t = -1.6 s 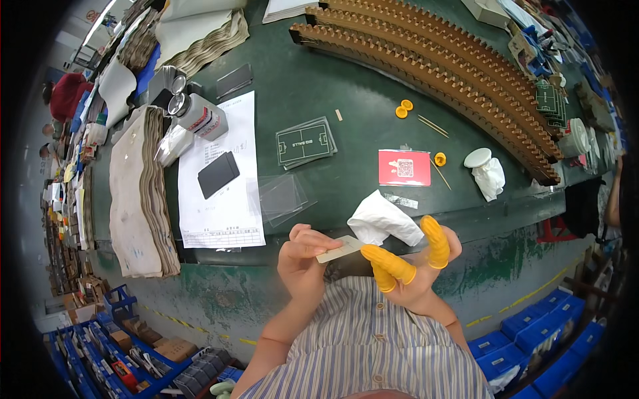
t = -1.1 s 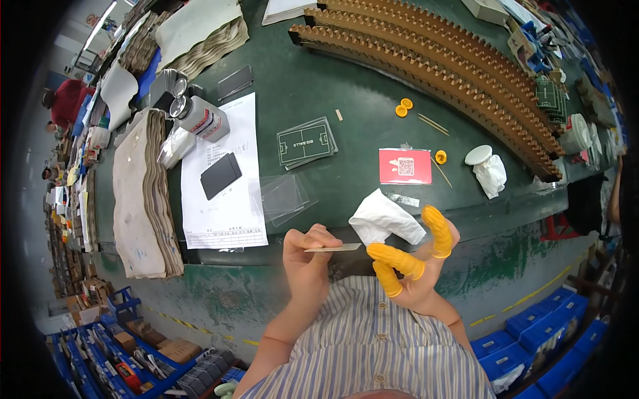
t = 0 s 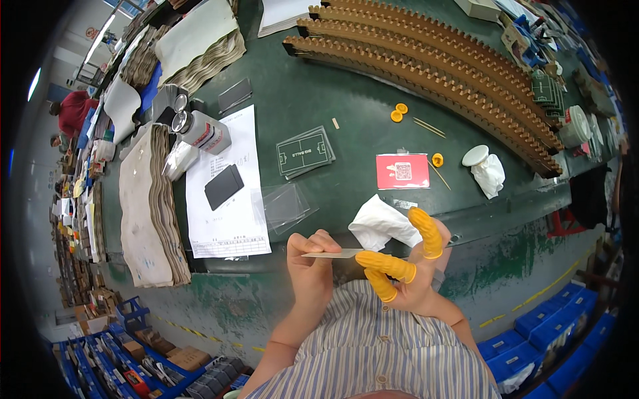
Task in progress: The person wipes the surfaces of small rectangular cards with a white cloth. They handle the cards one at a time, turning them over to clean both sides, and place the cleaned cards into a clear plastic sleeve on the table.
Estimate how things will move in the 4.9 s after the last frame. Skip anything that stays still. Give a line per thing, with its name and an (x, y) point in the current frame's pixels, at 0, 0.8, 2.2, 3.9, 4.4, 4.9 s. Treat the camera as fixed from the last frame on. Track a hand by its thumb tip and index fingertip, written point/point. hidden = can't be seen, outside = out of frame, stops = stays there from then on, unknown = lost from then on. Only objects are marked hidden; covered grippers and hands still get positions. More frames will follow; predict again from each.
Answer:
cream printed rectangular card: (332, 254) (326, 252) (359, 249) (347, 247) (339, 244) (346, 245)
left hand: (332, 249)/(315, 252) (311, 239)/(315, 238) (345, 258)/(345, 250) (339, 253)/(336, 247) (332, 248)/(330, 241) (336, 253)/(332, 248)
right hand: (371, 266)/(359, 257) (387, 258)/(400, 226) (384, 266)/(394, 239) (395, 191)/(403, 171) (395, 191)/(402, 170) (386, 252)/(389, 233)

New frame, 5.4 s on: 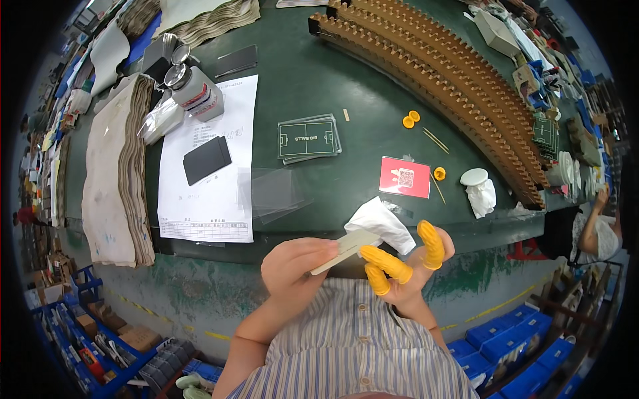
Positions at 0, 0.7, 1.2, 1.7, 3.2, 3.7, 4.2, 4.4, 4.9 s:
right hand: (366, 262)/(367, 251) (369, 259)/(371, 245) (367, 262)/(367, 250) (367, 259)/(369, 246) (371, 252)/(373, 238) (368, 255)/(371, 242) (365, 262)/(364, 253) (364, 266)/(361, 257) (363, 265)/(359, 257)

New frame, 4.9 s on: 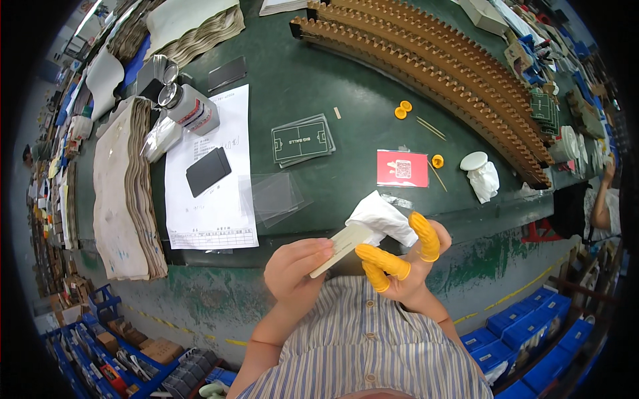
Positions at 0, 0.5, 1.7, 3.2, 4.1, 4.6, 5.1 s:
right hand: (367, 260)/(360, 252) (357, 265)/(353, 253) (352, 267)/(349, 258) (340, 273)/(343, 259) (338, 281)/(339, 265) (337, 280)/(332, 273) (343, 273)/(338, 265)

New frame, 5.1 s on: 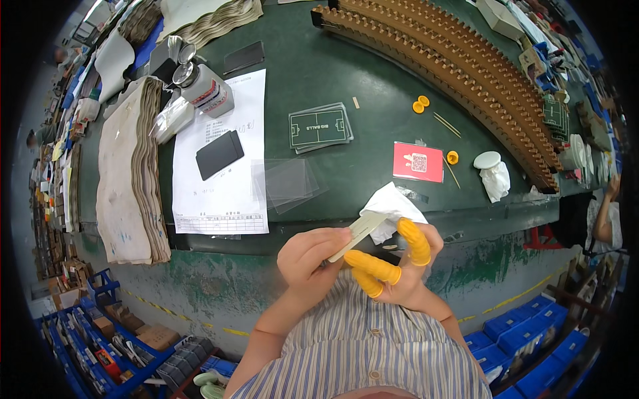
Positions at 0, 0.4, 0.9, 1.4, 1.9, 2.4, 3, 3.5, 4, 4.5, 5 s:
cream printed rectangular card: (357, 233) (356, 234) (353, 237) (351, 240) (350, 240) (339, 245) (334, 247) (328, 247) (329, 245) (319, 234) (317, 227)
left hand: (345, 247)/(345, 238) (344, 246)/(344, 239) (343, 247)/(342, 241) (341, 249)/(343, 242) (339, 248)/(340, 243) (333, 248)/(330, 246) (330, 248)/(323, 246) (329, 245)/(318, 245) (324, 242)/(312, 242) (313, 237)/(303, 236) (314, 232)/(312, 229)
right hand: (354, 264)/(352, 255) (361, 258)/(357, 249) (374, 250)/(376, 234) (374, 252)/(371, 242) (382, 239)/(385, 225) (383, 246)/(389, 224) (373, 257)/(372, 241) (371, 258)/(372, 238) (373, 260)/(376, 235) (375, 260)/(383, 229) (363, 265)/(364, 240)

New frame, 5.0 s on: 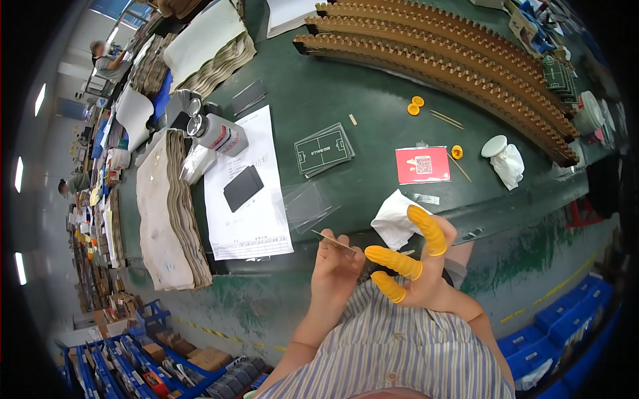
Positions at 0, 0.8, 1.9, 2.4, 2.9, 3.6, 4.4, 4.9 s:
cream printed rectangular card: (333, 241) (339, 239) (362, 242) (359, 250) (364, 249) (366, 237) (376, 244) (375, 247)
left hand: (330, 247)/(329, 245) (334, 245)/(332, 234) (352, 260)/(360, 253) (346, 267)/(354, 267) (353, 261)/(354, 268) (359, 243)/(351, 237) (372, 255)/(371, 253) (369, 252)/(363, 251)
right hand: (375, 273)/(371, 249) (375, 265)/(368, 247) (403, 263)/(407, 238) (402, 278)/(400, 249) (405, 272)/(399, 249) (476, 230)/(429, 201) (422, 289)/(411, 245) (406, 286)/(403, 240)

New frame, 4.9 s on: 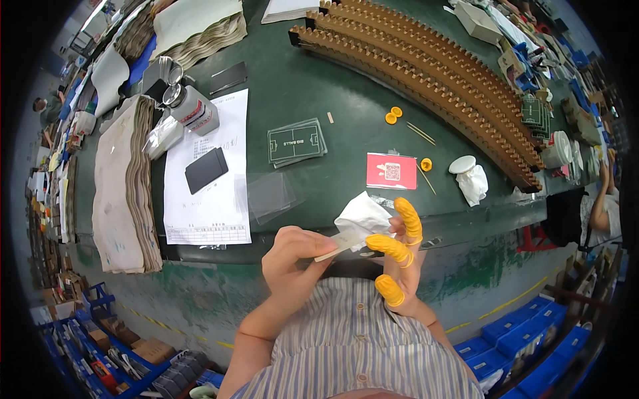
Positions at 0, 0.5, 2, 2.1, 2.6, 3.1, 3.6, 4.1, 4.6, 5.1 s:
cream printed rectangular card: (339, 244) (337, 243) (326, 244) (327, 245) (325, 245) (328, 243) (334, 241) stops
right hand: (370, 285)/(370, 240) (371, 281)/(366, 239) (355, 274)/(357, 244) (353, 273)/(356, 243) (345, 271)/(349, 243) (337, 276)/(338, 249) (333, 277)/(337, 248) (332, 280)/(336, 256) (339, 277)/(340, 256) (344, 269)/(351, 244)

